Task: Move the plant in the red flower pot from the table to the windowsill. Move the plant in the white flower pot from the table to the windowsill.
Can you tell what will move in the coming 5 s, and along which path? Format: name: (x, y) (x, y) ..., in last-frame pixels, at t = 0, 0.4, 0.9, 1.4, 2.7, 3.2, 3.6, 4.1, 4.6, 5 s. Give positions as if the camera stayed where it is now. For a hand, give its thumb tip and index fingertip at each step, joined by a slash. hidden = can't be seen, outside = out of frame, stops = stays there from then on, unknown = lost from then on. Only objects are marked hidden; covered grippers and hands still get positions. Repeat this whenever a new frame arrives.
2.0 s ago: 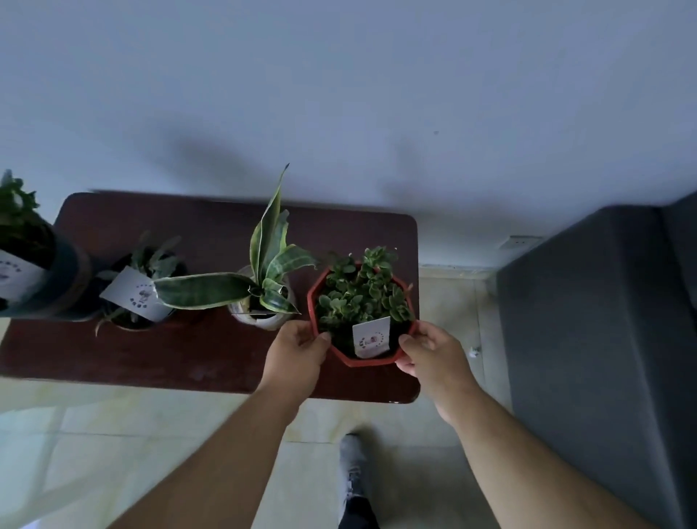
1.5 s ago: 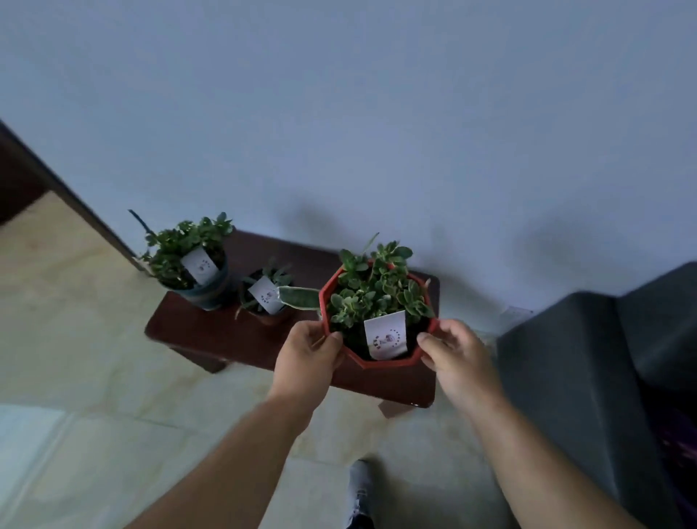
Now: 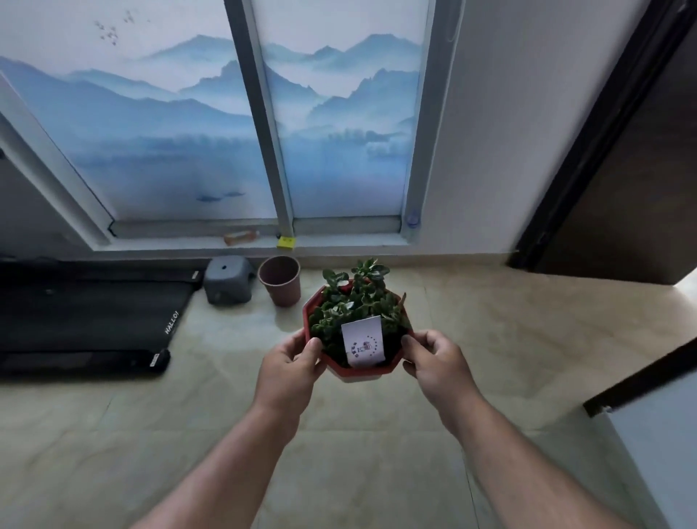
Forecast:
leafy plant in red octagonal pot: (358, 325) (300, 242) (305, 197) (316, 175) (309, 221) (308, 225) (311, 221) (311, 221) hidden hidden
left hand: (319, 346)/(328, 334) (270, 251)/(277, 244) (283, 204)/(288, 202) (300, 183)/(302, 182) (308, 232)/(305, 231) (310, 232)/(308, 233) (311, 217)/(306, 221) (312, 120)/(307, 122) (347, 93)/(351, 91) (405, 126)/(419, 123)
right hand: (405, 341)/(400, 349) (337, 250)/(334, 257) (332, 200)/(330, 206) (338, 178)/(336, 180) (323, 219)/(318, 218) (320, 219)/(318, 222) (324, 207)/(325, 210) (337, 119)/(341, 126) (376, 96)/(387, 107) (424, 141)/(421, 151)

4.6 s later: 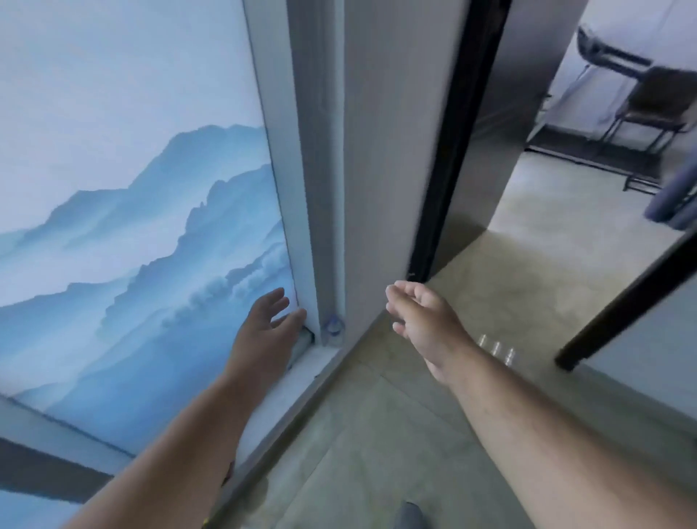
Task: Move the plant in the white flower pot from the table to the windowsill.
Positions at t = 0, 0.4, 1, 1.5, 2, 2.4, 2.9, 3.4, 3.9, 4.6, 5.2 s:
left hand: (299, 308)/(284, 287) (593, 355)/(565, 319) outside outside outside outside outside outside outside outside outside
right hand: (387, 287)/(392, 284) outside unknown

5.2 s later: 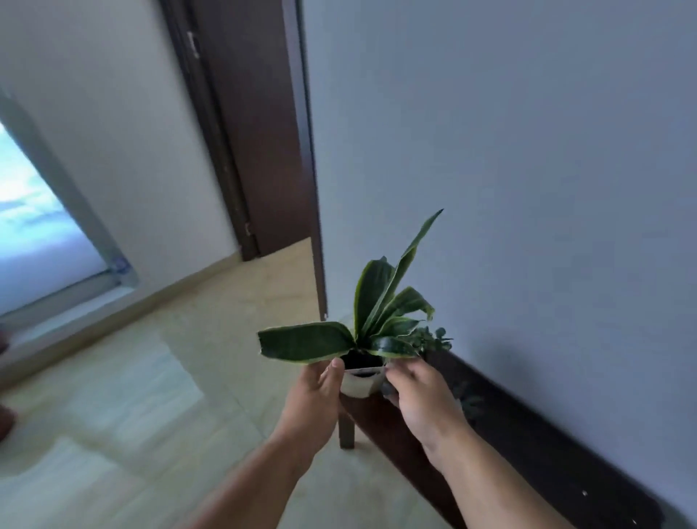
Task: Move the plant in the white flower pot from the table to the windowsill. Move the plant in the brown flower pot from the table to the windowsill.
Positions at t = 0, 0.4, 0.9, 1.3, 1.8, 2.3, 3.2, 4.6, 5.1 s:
snake plant in white pot: (363, 354) (144, 360) outside outside outside outside (10, 294) (44, 334) (44, 334)
left hand: (340, 356)/(347, 355) (73, 373)/(76, 372) outside outside outside outside outside (27, 314)/(31, 319) outside
right hand: (389, 362)/(377, 369) (126, 364)/(121, 366) outside outside outside outside outside (41, 305)/(44, 307) outside/(8, 247)

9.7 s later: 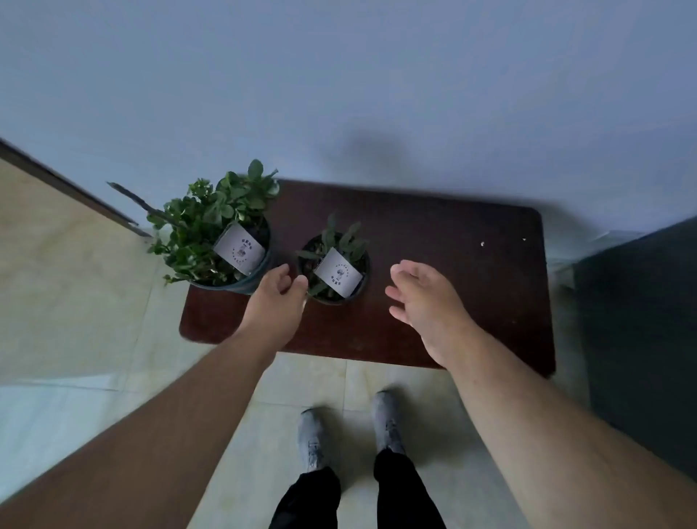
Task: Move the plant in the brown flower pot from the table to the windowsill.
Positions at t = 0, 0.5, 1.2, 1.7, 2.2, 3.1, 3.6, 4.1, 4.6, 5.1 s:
small succulent in brown pot: (333, 268) (334, 269) (256, 184) outside hidden hidden hidden outside outside outside
left hand: (305, 272)/(286, 261) (310, 260)/(308, 261) (129, 207)/(152, 195) unknown
right hand: (394, 269)/(397, 266) (369, 265)/(359, 273) (321, 145)/(290, 133) outside unknown

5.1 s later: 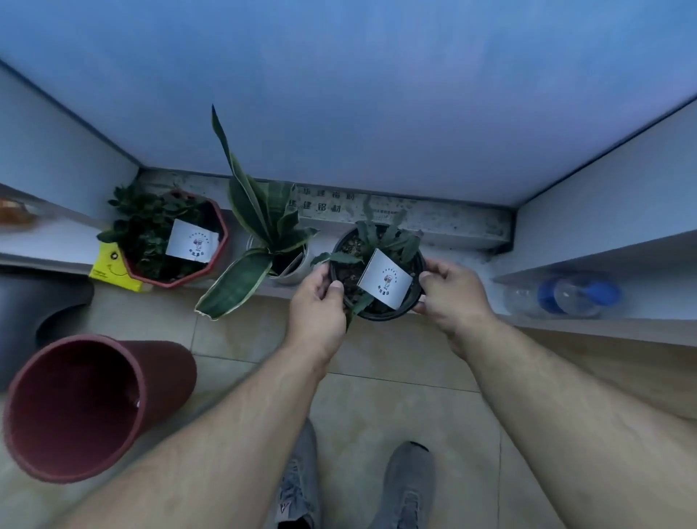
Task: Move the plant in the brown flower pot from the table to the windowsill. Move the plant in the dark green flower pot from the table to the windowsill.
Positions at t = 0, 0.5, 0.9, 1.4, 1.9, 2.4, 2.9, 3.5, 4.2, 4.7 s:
right hand: (420, 280)/(401, 271) (407, 270)/(389, 263) (415, 274)/(420, 262) outside unknown

